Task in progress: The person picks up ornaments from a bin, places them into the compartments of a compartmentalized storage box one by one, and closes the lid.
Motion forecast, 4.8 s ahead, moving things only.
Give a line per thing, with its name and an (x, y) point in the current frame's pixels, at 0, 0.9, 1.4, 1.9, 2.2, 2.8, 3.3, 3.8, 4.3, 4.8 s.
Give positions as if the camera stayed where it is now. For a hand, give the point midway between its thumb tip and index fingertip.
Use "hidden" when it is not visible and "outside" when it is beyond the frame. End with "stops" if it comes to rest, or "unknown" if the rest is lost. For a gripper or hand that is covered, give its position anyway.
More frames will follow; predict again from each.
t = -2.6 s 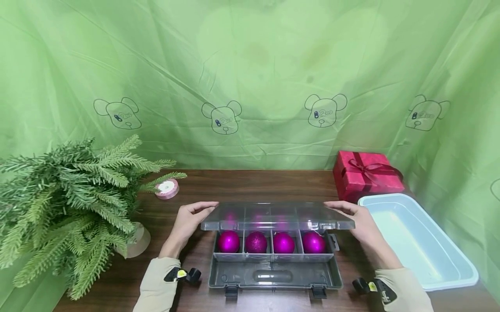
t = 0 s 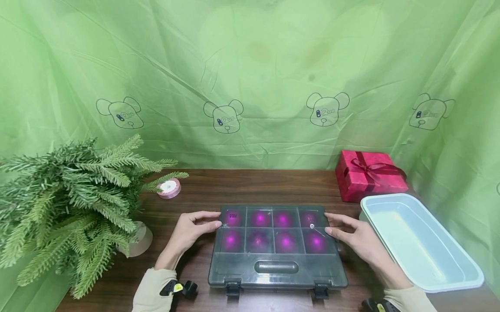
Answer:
gray compartment storage box: (276, 246) (273, 229) (273, 216) (272, 206) (272, 201) (271, 194) (270, 188) stops
left hand: (218, 221) (220, 205) (222, 194) (223, 185) (224, 180) (225, 174) (226, 171) (226, 169) (225, 169) (223, 182)
right hand: (326, 223) (321, 206) (317, 195) (314, 186) (313, 181) (312, 175) (311, 171) (310, 170) (312, 170) (317, 178)

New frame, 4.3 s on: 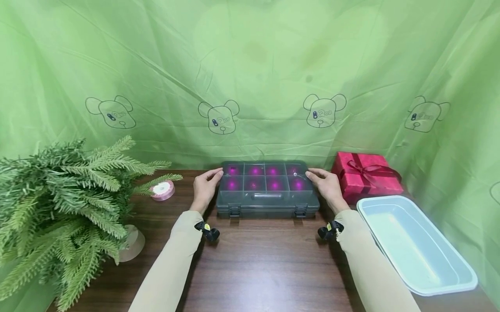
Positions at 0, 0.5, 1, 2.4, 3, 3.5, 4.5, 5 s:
left hand: (221, 171) (218, 184) (215, 195) (217, 202) (217, 203) (220, 207) (227, 212) (228, 210)
right hand: (308, 171) (314, 180) (315, 190) (316, 199) stops

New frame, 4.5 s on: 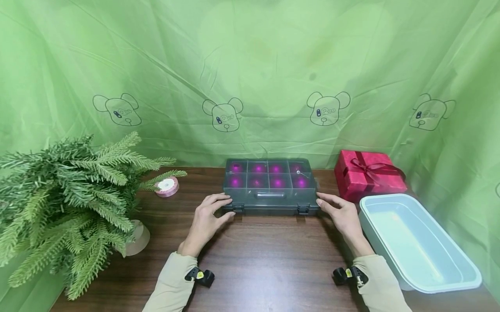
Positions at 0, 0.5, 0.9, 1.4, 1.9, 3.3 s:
left hand: (231, 208) (231, 206) (231, 206) (231, 206) (230, 204) (223, 200)
right hand: (318, 197) (318, 197) (318, 198) (318, 198) (318, 197) (307, 210)

